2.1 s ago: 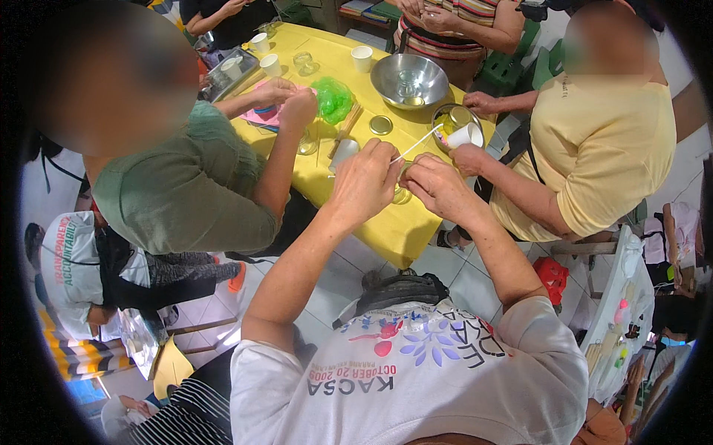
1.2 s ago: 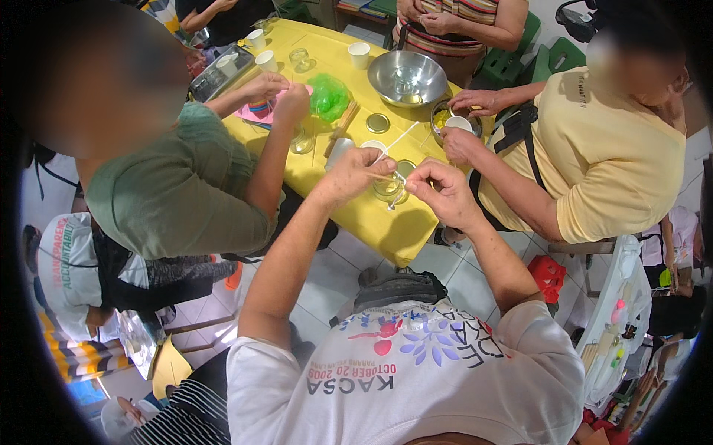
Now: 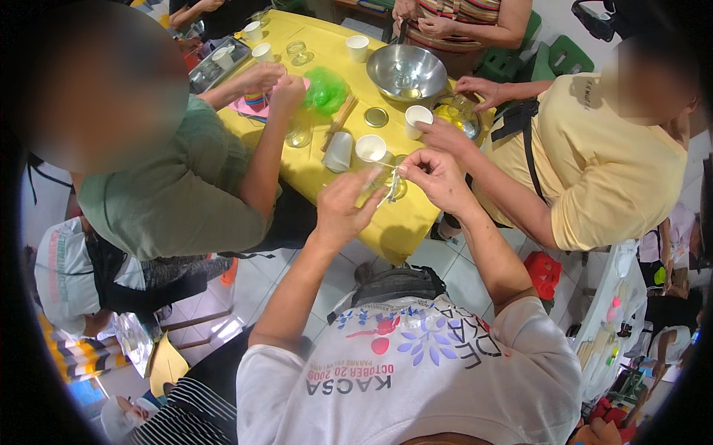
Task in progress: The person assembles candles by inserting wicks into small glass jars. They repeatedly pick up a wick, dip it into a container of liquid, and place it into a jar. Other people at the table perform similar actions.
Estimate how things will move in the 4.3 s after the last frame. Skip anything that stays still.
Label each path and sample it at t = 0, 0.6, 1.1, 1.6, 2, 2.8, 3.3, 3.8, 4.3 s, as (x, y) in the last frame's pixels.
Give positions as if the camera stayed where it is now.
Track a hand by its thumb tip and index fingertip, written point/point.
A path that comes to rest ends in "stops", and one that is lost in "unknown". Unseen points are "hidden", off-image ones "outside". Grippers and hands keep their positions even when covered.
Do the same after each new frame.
long white candle wick: (382, 200) (407, 190) (386, 162) (407, 162) (359, 174) (363, 184) (357, 183) (365, 182) (367, 194)
white candle wick with metal tab: (394, 182) (394, 182) (400, 182) (406, 181) (410, 181) (393, 186) (388, 189) (389, 195) (389, 184)
thin wooden stick: (385, 165) (384, 167) (391, 173) (395, 175) (398, 176) (381, 185) (376, 192) (375, 192) (378, 183)
left hand: (374, 187)/(371, 172) (380, 185)/(385, 177) (390, 185)/(389, 177) (394, 186)/(388, 184) (386, 177)/(380, 166) (386, 191)/(389, 192) (380, 190)/(379, 194) (377, 186)/(381, 198) (389, 199)/(386, 191)
right hand: (401, 170)/(402, 173) (400, 173)/(400, 177) (401, 177)/(403, 175) (407, 194)/(406, 188) (416, 182)/(420, 179) (398, 195)/(401, 192) (390, 200)/(394, 194) (392, 200)/(395, 193) (387, 193)/(391, 191)

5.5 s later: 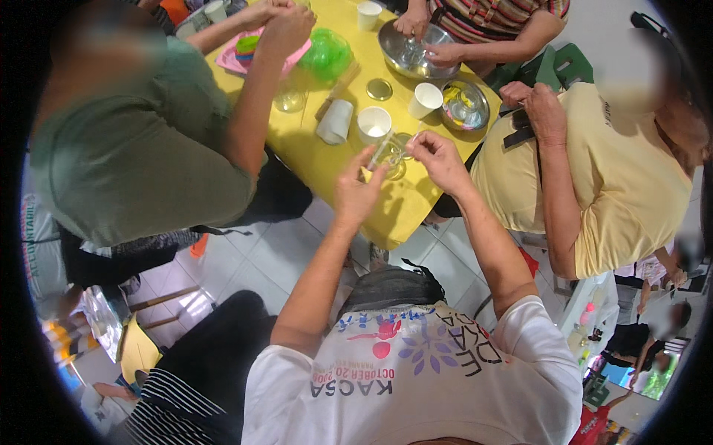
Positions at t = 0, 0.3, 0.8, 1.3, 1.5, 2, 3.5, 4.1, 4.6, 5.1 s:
long white candle wick: (379, 151) (323, 149) (337, 140) (345, 139) (335, 145) (318, 177) (316, 195) (314, 193) (318, 195) (315, 200)
white candle wick with metal tab: (405, 150) (378, 138) (365, 138) (366, 145) (363, 148) (357, 169) (348, 180) (346, 176) (348, 178) (345, 183)
thin wooden stick: (399, 142) (370, 129) (360, 134) (359, 141) (358, 144) (355, 167) (346, 171) (343, 169) (345, 171) (342, 175)
left hand: (380, 164)/(374, 153) (327, 154)/(326, 151) (339, 147)/(339, 145) (348, 142)/(350, 143) (339, 147)/(342, 149) (321, 182)/(323, 181) (318, 202)/(320, 199) (316, 199)/(318, 197) (319, 202)/(322, 199) (316, 207)/(318, 204)
right hand: (409, 147)/(409, 151) (380, 137)/(383, 138) (366, 139)/(369, 138) (367, 145)/(369, 143) (364, 150)/(366, 148) (357, 169)/(358, 168) (349, 177)/(350, 175) (348, 177)/(348, 173) (350, 180)/(351, 175) (345, 181)/(346, 179)

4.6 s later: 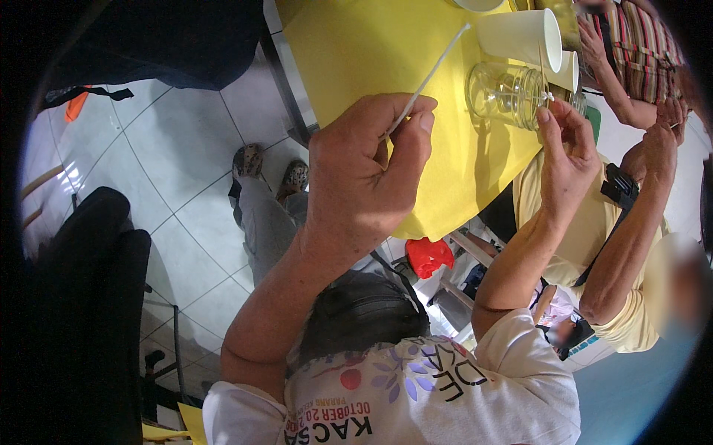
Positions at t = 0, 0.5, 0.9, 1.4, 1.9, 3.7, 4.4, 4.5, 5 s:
long white candle wick: (428, 78) (403, 95) (371, 93) (339, 116) (456, 107) hidden hidden hidden hidden
white candle wick with metal tab: (528, 98) (523, 107) (504, 102) (486, 111) (547, 113) hidden hidden hidden hidden
thin wooden stick: (544, 76) (540, 81) (526, 72) (510, 81) (564, 88) hidden hidden hidden hidden
left hand: (420, 121)/(426, 109) (396, 143)/(404, 126) (365, 141)/(375, 126) (334, 160)/(345, 143) (449, 170)/(447, 152) unknown
right hand: (542, 112)/(551, 102) (539, 109)/(544, 104) (523, 106)/(530, 98) (506, 114)/(514, 106) (560, 118)/(567, 112) unknown

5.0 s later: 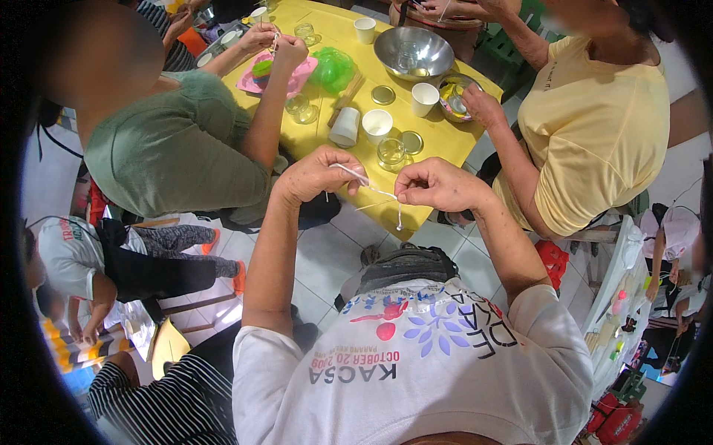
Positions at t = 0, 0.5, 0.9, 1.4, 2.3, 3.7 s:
long white candle wick: (351, 172) (393, 201) (348, 159) (382, 167) (377, 181) (354, 156)
white candle wick with metal tab: (398, 204) (394, 171) (384, 191) (381, 175) (374, 148) (351, 140)
thin wooden stick: (374, 205) (381, 153) (368, 182) (360, 173) (346, 158) (341, 155)
left hand: (362, 173)/(359, 184) (379, 193)/(376, 180) (349, 175)/(352, 184) (376, 176)/(375, 172) (361, 177)/(359, 169) (349, 168)/(354, 168)
right hand: (403, 200)/(401, 199) (404, 162)/(406, 163) (390, 186)/(387, 186) (383, 186)/(381, 182) (370, 166)/(368, 166) (354, 165)/(354, 163)

